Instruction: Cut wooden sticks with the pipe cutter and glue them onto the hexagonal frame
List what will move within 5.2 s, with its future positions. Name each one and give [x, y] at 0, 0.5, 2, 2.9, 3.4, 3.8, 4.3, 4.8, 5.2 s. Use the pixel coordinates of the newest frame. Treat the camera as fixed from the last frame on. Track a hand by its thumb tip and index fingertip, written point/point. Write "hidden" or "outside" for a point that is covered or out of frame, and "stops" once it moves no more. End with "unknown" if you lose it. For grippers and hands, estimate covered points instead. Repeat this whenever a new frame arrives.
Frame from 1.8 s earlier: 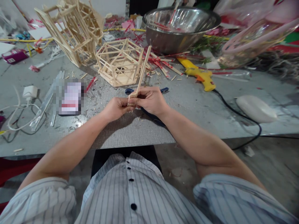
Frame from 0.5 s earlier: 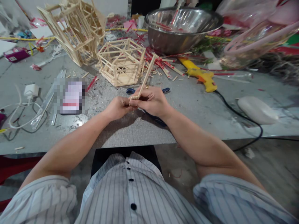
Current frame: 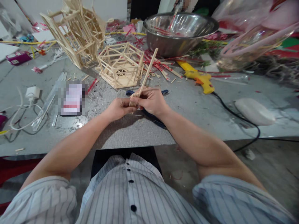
blue pipe cutter: [148, 113] [148, 113] [162, 60] [165, 61] [166, 64] [162, 69] [140, 88] stops
bundle of short wooden sticks: [134, 102] [132, 106] [111, 86] [120, 95] [127, 102] [119, 94] [117, 92] [121, 91] [121, 91]
long wooden stick: [146, 77] [144, 83] [106, 58] [126, 70] [140, 77] [127, 68] [136, 66] [143, 68] [144, 68]
left hand: [137, 109]/[139, 109] [138, 107]/[138, 109] [117, 86]/[117, 87] [126, 98]/[125, 99] [134, 106]/[131, 106] [125, 96]/[123, 98] [119, 94]/[121, 95] [120, 94]/[121, 90] [120, 95]/[121, 91]
right hand: [128, 99]/[133, 102] [128, 96]/[134, 99] [158, 85]/[159, 74] [163, 83]/[157, 76] [155, 89]/[143, 84] [154, 88]/[153, 78] [144, 101]/[140, 90] [143, 103]/[138, 91] [143, 102]/[140, 94]

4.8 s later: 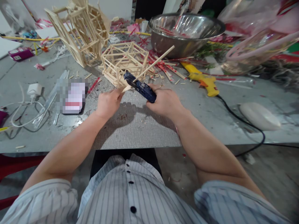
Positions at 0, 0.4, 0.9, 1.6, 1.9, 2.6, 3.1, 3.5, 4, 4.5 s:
bundle of short wooden sticks: [124, 90] [125, 90] [124, 94] [123, 90] [122, 90] [116, 85] [114, 83] [114, 83] [114, 84] [116, 84]
long wooden stick: [149, 68] [149, 67] [140, 73] [140, 74] [139, 74] [149, 61] [154, 61] [156, 61] [155, 62] [148, 63]
left hand: [123, 93]/[125, 89] [124, 94]/[125, 91] [129, 96]/[127, 100] [127, 95]/[124, 99] [127, 95]/[123, 99] [129, 87]/[121, 93] [126, 86]/[117, 94] [128, 88]/[118, 94] [127, 88]/[119, 93] [128, 88]/[121, 95]
right hand: [147, 103]/[142, 91] [147, 103]/[144, 94] [148, 103]/[147, 101] [148, 103]/[148, 103] [147, 103]/[148, 103] [146, 102]/[143, 95] [144, 102]/[140, 91] [145, 102]/[140, 87] [145, 103]/[140, 90] [145, 100]/[144, 96]

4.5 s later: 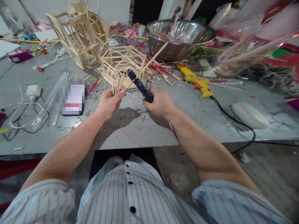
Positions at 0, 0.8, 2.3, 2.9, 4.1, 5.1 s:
blue pipe cutter: [141, 86] [143, 90] [142, 90] [142, 89] [147, 100] [147, 100]
bundle of short wooden sticks: [116, 85] [112, 86] [113, 87] [115, 89] [120, 93] [121, 94]
long wooden stick: [146, 66] [152, 69] [152, 72] [152, 73] [144, 87] [144, 90]
left hand: [128, 89]/[121, 95] [126, 89]/[120, 97] [123, 91]/[120, 97] [127, 93]/[122, 99] [128, 97]/[126, 104] [130, 97]/[126, 105]
right hand: [144, 101]/[143, 97] [144, 103]/[137, 84] [145, 103]/[140, 95] [146, 103]/[138, 86] [145, 89]/[144, 81] [146, 90]/[146, 89]

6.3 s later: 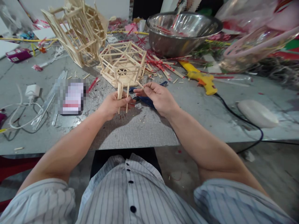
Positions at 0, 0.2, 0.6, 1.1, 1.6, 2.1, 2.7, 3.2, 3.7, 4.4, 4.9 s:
bundle of short wooden sticks: [120, 95] [119, 94] [121, 95] [123, 97] [126, 100] [128, 101] [129, 100] [131, 101] [129, 105] [116, 94] [116, 93]
long wooden stick: [142, 86] [141, 86] [137, 89] [135, 100] [134, 103] [134, 105] hidden hidden hidden hidden hidden
left hand: [132, 97]/[129, 99] [132, 97]/[129, 97] [134, 98]/[130, 99] [134, 99]/[133, 101] [136, 101]/[135, 103] [138, 104]/[137, 105] [136, 108]/[136, 108] [139, 106]/[138, 109] [140, 106]/[137, 110] [119, 97]/[114, 96] [114, 95]/[113, 97]
right hand: [141, 85]/[141, 91] [142, 85]/[141, 92] [137, 90]/[138, 93] [131, 98]/[134, 100] [130, 101]/[134, 101] [134, 98]/[133, 102] [131, 102]/[131, 104] [131, 99]/[134, 102] [129, 102]/[133, 103] [149, 85]/[149, 84] [168, 75]/[166, 75]

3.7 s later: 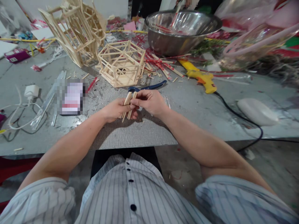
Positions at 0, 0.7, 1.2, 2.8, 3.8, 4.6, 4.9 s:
bundle of short wooden sticks: [128, 105] [115, 94] [114, 93] [101, 98] stops
red and clear chopstick wrapper: hidden hidden hidden [179, 35] [120, 73] [119, 100] [122, 108]
long wooden stick: hidden hidden hidden hidden hidden [117, 85] [123, 82]
short wooden stick: hidden hidden hidden [121, 112] [114, 93] [114, 91] [120, 95]
left hand: [139, 106]/[136, 110] [118, 97]/[113, 96] [113, 95]/[112, 97] [117, 118]/[113, 119] [115, 96]/[111, 102] [124, 89]/[124, 100] [131, 96]/[128, 107]
right hand: [128, 101]/[132, 102] [149, 84]/[148, 83] [167, 74]/[165, 75] [207, 42]/[201, 41] [143, 87]/[142, 82] [123, 123]/[124, 122] [122, 121]/[123, 119]

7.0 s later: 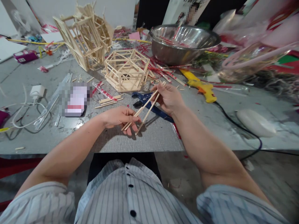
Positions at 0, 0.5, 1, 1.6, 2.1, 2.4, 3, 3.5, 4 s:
long wooden stick: [142, 108] [120, 72] [117, 80] [120, 84] [136, 90] [142, 95] [143, 95] [146, 88] [147, 89]
long wooden stick: [148, 113] [193, 69] [156, 78] [158, 83] stops
short wooden stick: [128, 123] [121, 99] [122, 102] [129, 104] [133, 110] [134, 115] [134, 114] [137, 110] [137, 111]
left hand: [142, 120]/[140, 123] [128, 95]/[127, 98] [128, 97]/[125, 97] [133, 97]/[130, 98] [142, 111]/[137, 112] [142, 119]/[139, 118] [141, 112]/[139, 115] [141, 113]/[140, 112] [140, 113]/[138, 116]
right hand: [157, 80]/[152, 91] [226, 61]/[200, 65] [150, 93]/[149, 89] [131, 118]/[128, 92] [140, 102]/[133, 94] [136, 103]/[136, 103] [137, 102]/[137, 103] [137, 107]/[135, 106] [138, 107]/[135, 107]

